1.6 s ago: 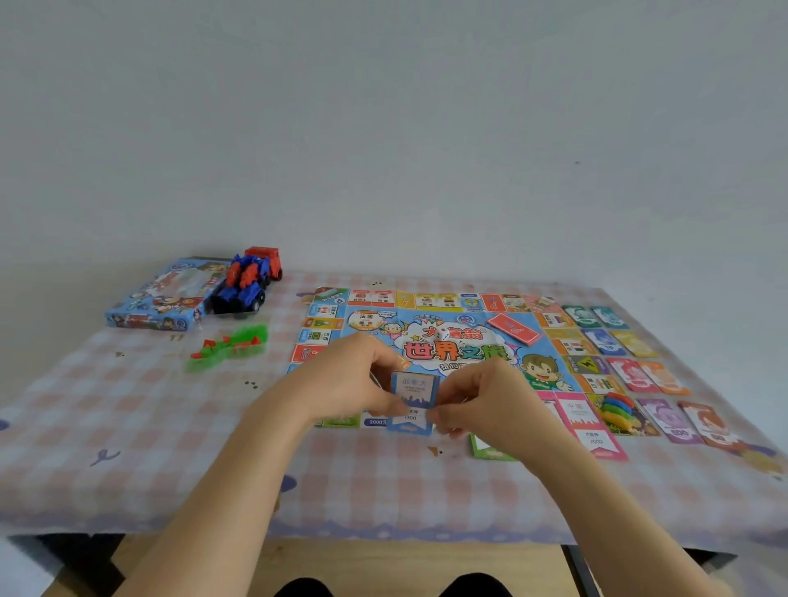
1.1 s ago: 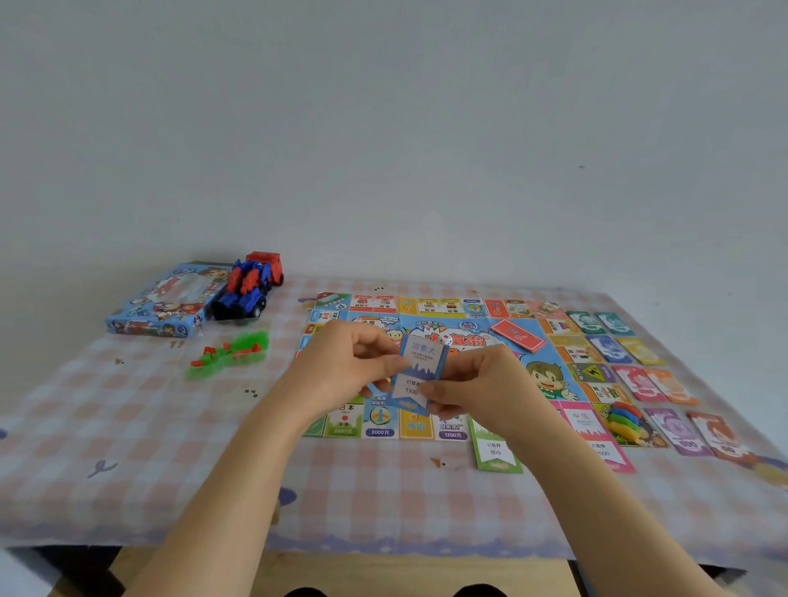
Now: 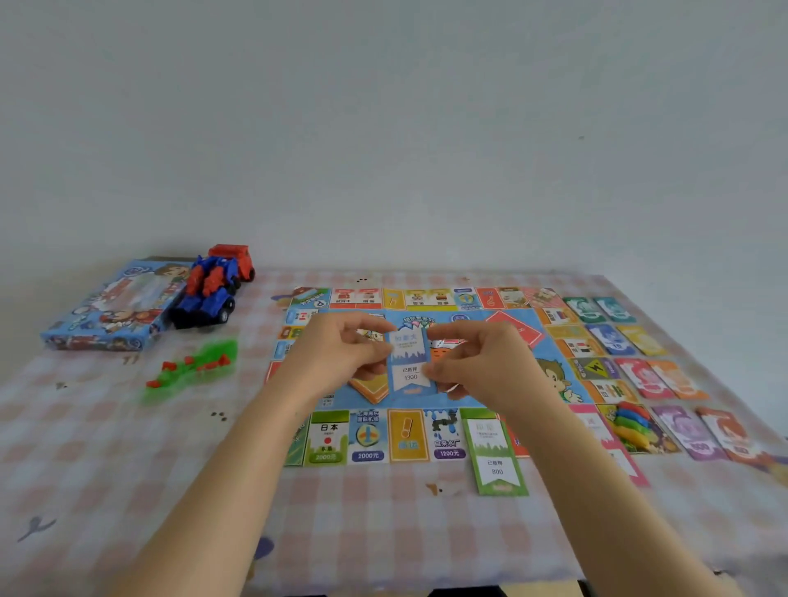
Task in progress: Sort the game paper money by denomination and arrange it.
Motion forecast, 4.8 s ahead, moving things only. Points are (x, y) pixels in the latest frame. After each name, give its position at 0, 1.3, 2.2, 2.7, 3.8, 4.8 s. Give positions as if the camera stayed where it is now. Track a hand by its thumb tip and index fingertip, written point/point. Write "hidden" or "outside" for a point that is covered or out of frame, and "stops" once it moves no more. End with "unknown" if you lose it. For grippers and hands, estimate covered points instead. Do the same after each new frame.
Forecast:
stack of blue property cards: (409, 359) (396, 452) (378, 509) stops
clear bag of green and red game pieces: (192, 368) (192, 368) (192, 368) (192, 368) (204, 393) (210, 407)
left hand: (390, 347)/(394, 328) (370, 466)/(359, 393) (360, 458)/(355, 408) (195, 394)/(191, 384) (144, 397)/(176, 330) (162, 356)/(164, 335)
right hand: (423, 368)/(425, 336) (409, 476)/(399, 412) (386, 475)/(366, 427) (279, 369)/(262, 366) (217, 335)/(210, 338) (273, 378)/(283, 354)

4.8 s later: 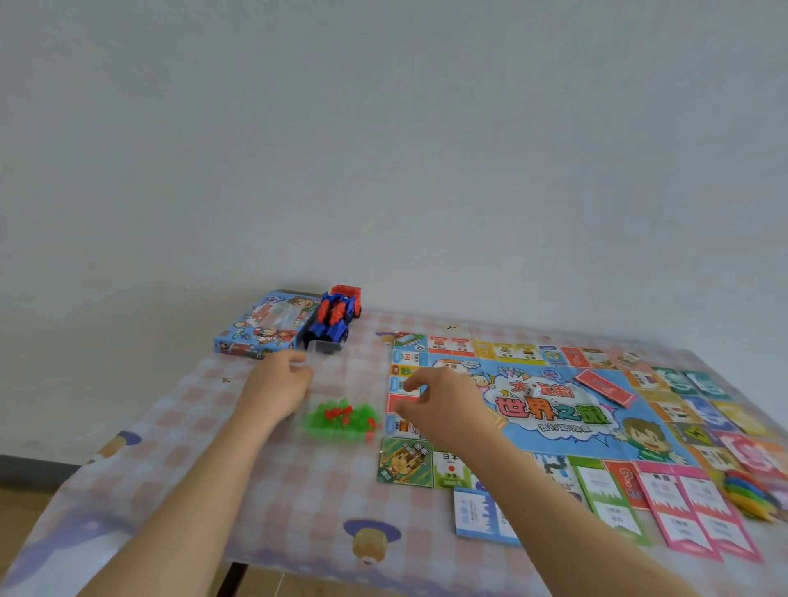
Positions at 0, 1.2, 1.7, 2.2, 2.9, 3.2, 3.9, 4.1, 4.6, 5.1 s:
clear bag of green and red game pieces: (339, 414) (352, 427) stops
pink property card: (717, 516) (717, 516) (717, 516) (695, 514) (705, 512) (716, 523) (706, 515) (705, 515) (707, 518) (725, 517)
left hand: (308, 366)/(305, 351) (447, 458)/(418, 373) (443, 453)/(411, 373) (622, 487)/(611, 435) (671, 523)/(665, 484) (673, 523)/(661, 483) (665, 534)/(655, 482) (685, 550)/(667, 495) (680, 541)/(664, 491) (665, 532)/(649, 481)
right hand: (397, 396)/(401, 379) (534, 439)/(572, 443) (541, 424)/(564, 414) (706, 463)/(659, 434) (679, 548)/(680, 543) (720, 517)/(703, 502) (723, 540)/(705, 523) (714, 562)/(702, 542) (720, 564)/(704, 568) (765, 573)/(680, 492)

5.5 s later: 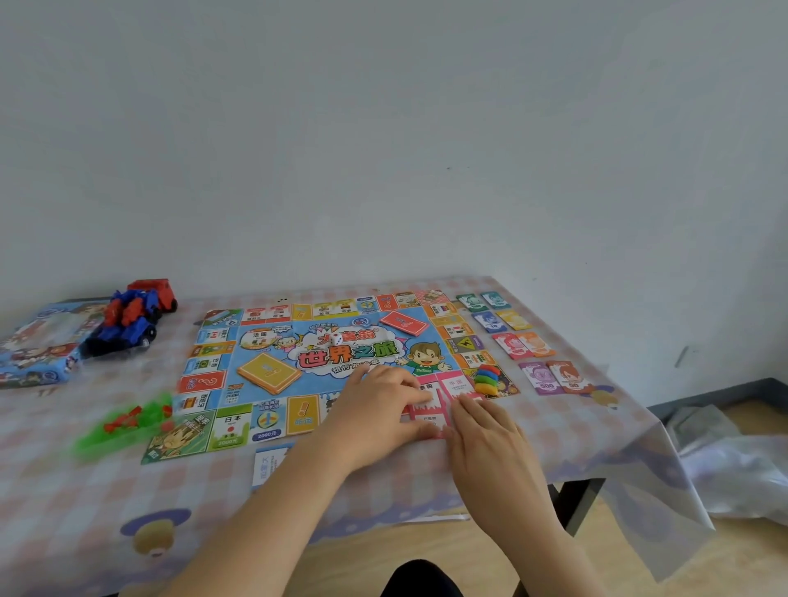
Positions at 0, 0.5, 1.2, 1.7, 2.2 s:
left hand: (443, 419)/(436, 384) (368, 346)/(371, 336) (364, 345)/(365, 336) (263, 309)/(269, 303) (157, 429)/(156, 354)
right hand: (443, 415)/(445, 391) (403, 416)/(419, 397) (422, 408)/(425, 391) (385, 334)/(378, 321) (321, 315)/(307, 311)

